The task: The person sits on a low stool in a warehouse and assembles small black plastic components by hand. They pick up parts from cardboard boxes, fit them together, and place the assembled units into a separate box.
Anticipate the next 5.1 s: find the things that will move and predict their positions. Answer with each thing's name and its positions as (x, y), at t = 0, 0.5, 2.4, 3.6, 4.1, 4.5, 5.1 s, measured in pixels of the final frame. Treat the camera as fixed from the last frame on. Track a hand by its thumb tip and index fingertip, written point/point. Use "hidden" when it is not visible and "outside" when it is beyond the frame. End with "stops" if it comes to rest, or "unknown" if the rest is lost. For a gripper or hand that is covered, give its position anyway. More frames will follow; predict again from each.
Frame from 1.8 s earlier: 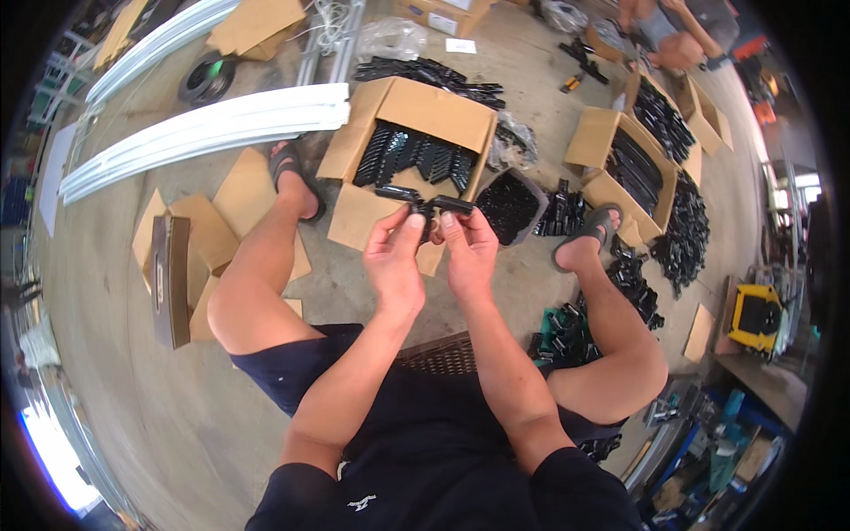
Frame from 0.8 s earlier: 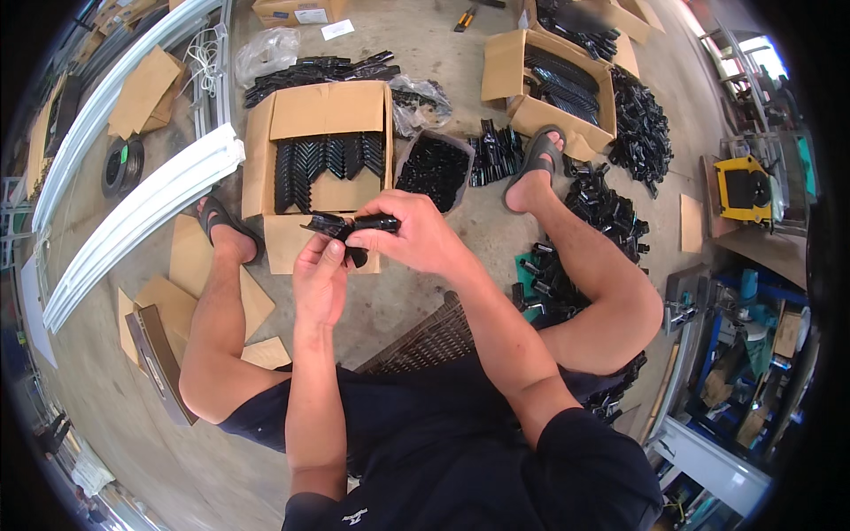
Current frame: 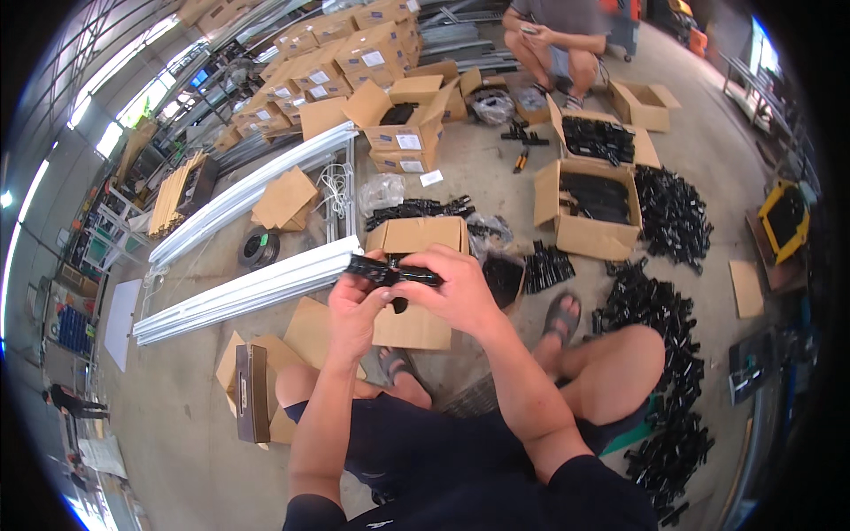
black T-shaped pipe connector: (392, 275) (418, 238) (422, 265) (443, 237) (446, 241) (441, 246) (427, 254)
left hand: (385, 291)/(372, 258) (417, 238)/(416, 230) (408, 270)/(436, 264) (441, 255)/(439, 236) (446, 258)/(445, 240) (443, 253)/(443, 241) (422, 248)/(429, 248)
right hand: (398, 291)/(403, 267) (531, 246)/(543, 243) (441, 247)/(422, 228) (442, 238)/(440, 208) (447, 241)/(443, 214) (446, 231)/(444, 217) (487, 274)/(489, 273)

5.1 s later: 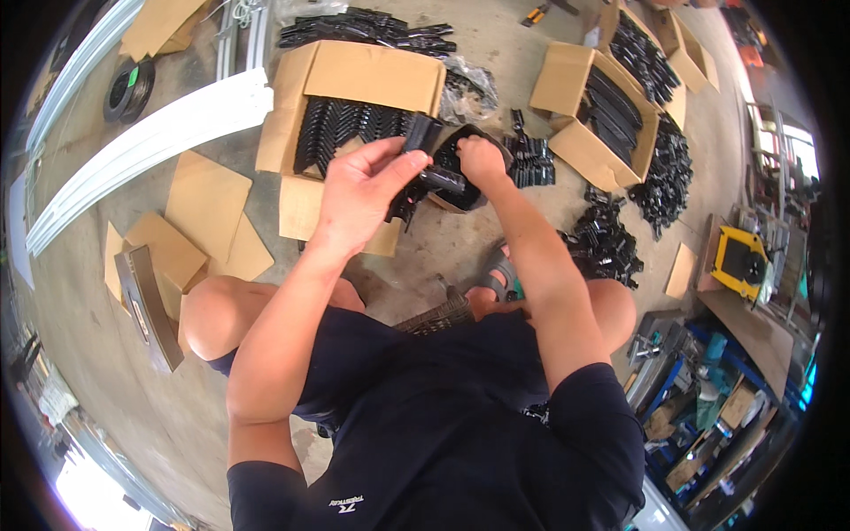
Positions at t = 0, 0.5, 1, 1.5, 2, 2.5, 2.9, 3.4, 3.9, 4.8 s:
black T-shaped pipe connector: (420, 166) (429, 152) (444, 150) (444, 157) (441, 153) (426, 152) (416, 155) (421, 152) (410, 150) (397, 169)
left hand: (415, 156)/(424, 150) (437, 164)/(422, 137) (443, 169)/(430, 142) (438, 174)/(428, 149) (437, 175)/(425, 158) (432, 167)/(415, 140) (423, 166)/(409, 148) (416, 150)/(421, 141) (396, 134)/(416, 128) (390, 148)/(409, 146)
right hand: (462, 151)/(463, 149) (461, 140)/(459, 136) (468, 163)/(467, 146) (457, 172)/(447, 151) (452, 167)/(443, 148) (523, 79)/(523, 75) (468, 94)/(468, 95) (462, 88)/(464, 88) (475, 80)/(465, 76) (433, 231)/(434, 228)

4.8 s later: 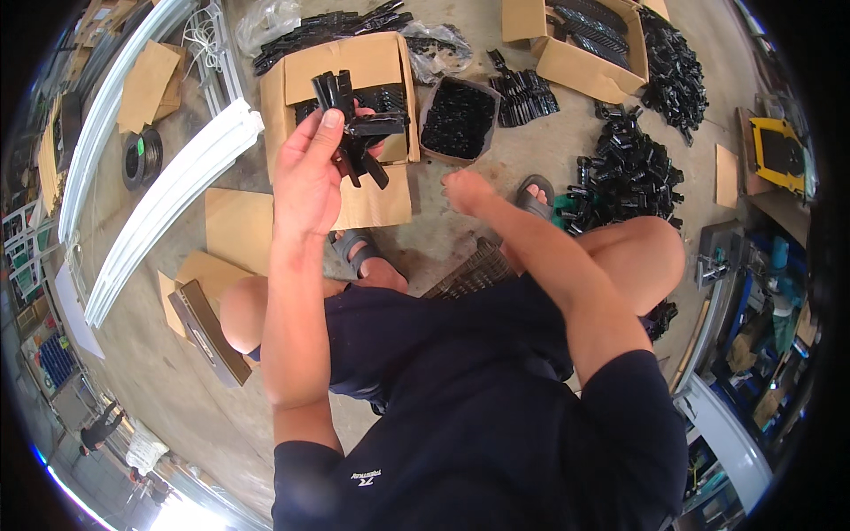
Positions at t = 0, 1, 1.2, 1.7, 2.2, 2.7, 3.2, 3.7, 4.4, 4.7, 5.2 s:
black T-shaped pipe connector: (351, 127) (374, 132) (375, 124) (341, 118) (354, 110) (362, 115) (350, 109) (334, 104) (404, 135) (425, 143) (422, 129)
grey plastic tub of black bolts: (458, 121) (461, 122) (459, 121) (455, 110) (455, 110) (462, 117) (497, 101) stops
clear plastic bag of black nuts: (437, 53) (437, 53) (437, 53) (437, 53) (437, 53) (437, 53) (437, 53) (437, 64) (438, 71) stops
left hand: (333, 112)/(357, 105) (364, 121)/(376, 114) (360, 111)/(376, 106) (326, 106)/(346, 97) (334, 96)/(351, 89) (349, 103)/(359, 93) (335, 97)/(349, 86) (314, 97)/(330, 86) (399, 126)/(406, 117) (429, 143)/(430, 125) (431, 134)/(421, 111)
right hand: (451, 190)/(453, 187) (435, 179)/(435, 177) (436, 177)/(435, 173) (447, 138)/(449, 141) (498, 72)/(492, 77) (497, 120)/(510, 130) (499, 69)/(507, 70) (433, 112)/(436, 112) (460, 94)/(456, 96) (455, 130)/(447, 124) (444, 127)/(436, 119)

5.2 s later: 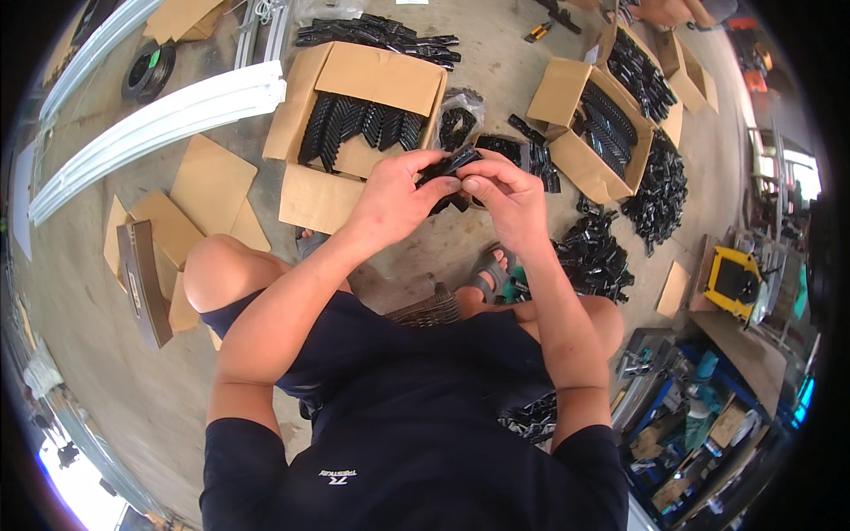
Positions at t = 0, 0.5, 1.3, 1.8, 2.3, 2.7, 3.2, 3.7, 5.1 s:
black T-shaped pipe connector: (449, 175) (456, 161) (457, 171) (450, 170) (447, 180) (425, 171) (432, 172) (436, 170) (430, 167)
left hand: (455, 183)/(453, 159) (459, 171)/(449, 147) (445, 175)/(444, 154) (433, 178)/(433, 151) (436, 167)/(438, 151) (410, 148)/(416, 136) (423, 155)/(426, 141) (426, 162)/(425, 143) (422, 164)/(420, 144)
right hand: (468, 182)/(464, 172) (492, 160)/(482, 150) (463, 168)/(465, 171) (458, 174)/(462, 180) (494, 142)/(477, 145) (486, 148)/(475, 146) (478, 158)/(470, 150) (458, 168)/(459, 161) (447, 170)/(445, 164)

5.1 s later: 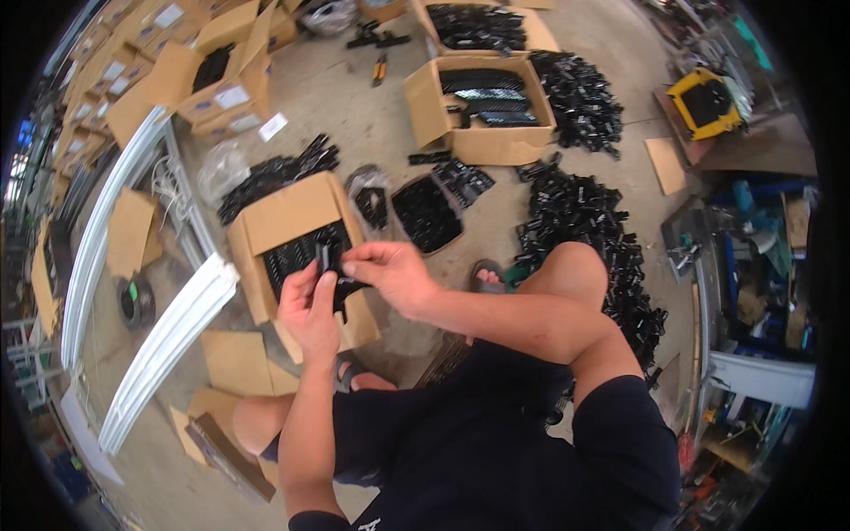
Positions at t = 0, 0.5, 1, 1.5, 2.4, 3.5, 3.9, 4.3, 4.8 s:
black T-shaped pipe connector: (335, 275) (328, 271) (324, 277) (343, 274) (351, 267) (338, 271) (328, 277) (330, 274) (341, 273)
left hand: (327, 277)/(317, 265) (319, 270)/(312, 257) (311, 278)/(306, 261) (333, 274)/(324, 260) (340, 270)/(333, 257) (325, 269)/(321, 258) (310, 267)/(309, 255) (310, 268)/(312, 257) (322, 268)/(321, 252)
right hand: (347, 267)/(344, 263) (345, 269)/(346, 261) (341, 276)/(344, 267) (354, 268)/(357, 264) (361, 268)/(364, 257) (425, 160)/(396, 138) (558, 262)/(531, 234) (554, 286)/(532, 261) (590, 278)/(573, 250)

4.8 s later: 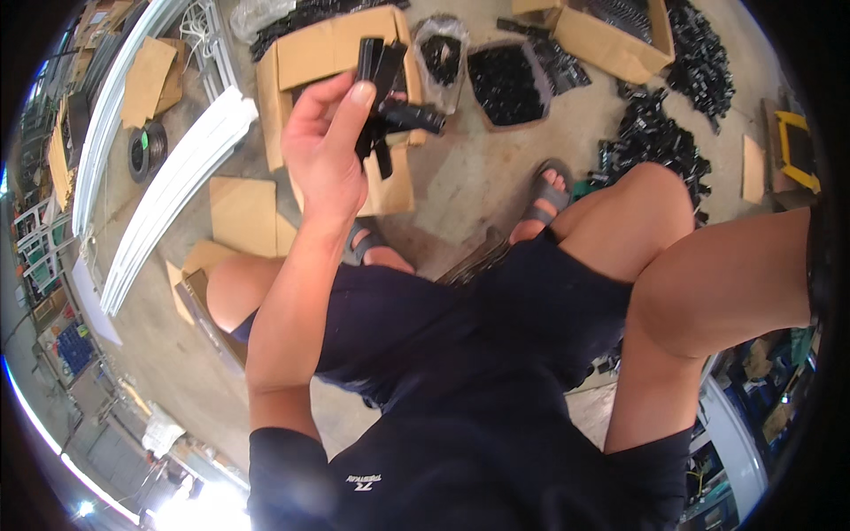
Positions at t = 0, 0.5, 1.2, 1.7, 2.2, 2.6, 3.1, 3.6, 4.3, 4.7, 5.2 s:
black T-shaped pipe connector: (384, 106) (373, 111) (402, 110) (404, 110) (400, 104) (393, 30) (338, 69) (345, 66) (350, 77) (405, 91) (409, 75)
left hand: (358, 92)/(361, 73) (344, 99)/(347, 79) (389, 102)/(385, 82) (391, 108)/(386, 85) (362, 97)/(372, 74) (341, 96)/(394, 63) (289, 73)/(329, 44) (292, 71)/(324, 37) (313, 68)/(345, 56) (404, 97)/(393, 57) (390, 85)/(388, 68)
right hand: (758, 247)/(753, 195) (794, 263)/(796, 210) (390, 60)/(401, 48) (384, 68)/(399, 60) (390, 55)/(396, 51) outside (397, 54)/(388, 32) (417, 83)/(406, 55) (394, 100)/(381, 53) (415, 82)/(408, 51) (399, 69)/(419, 35)

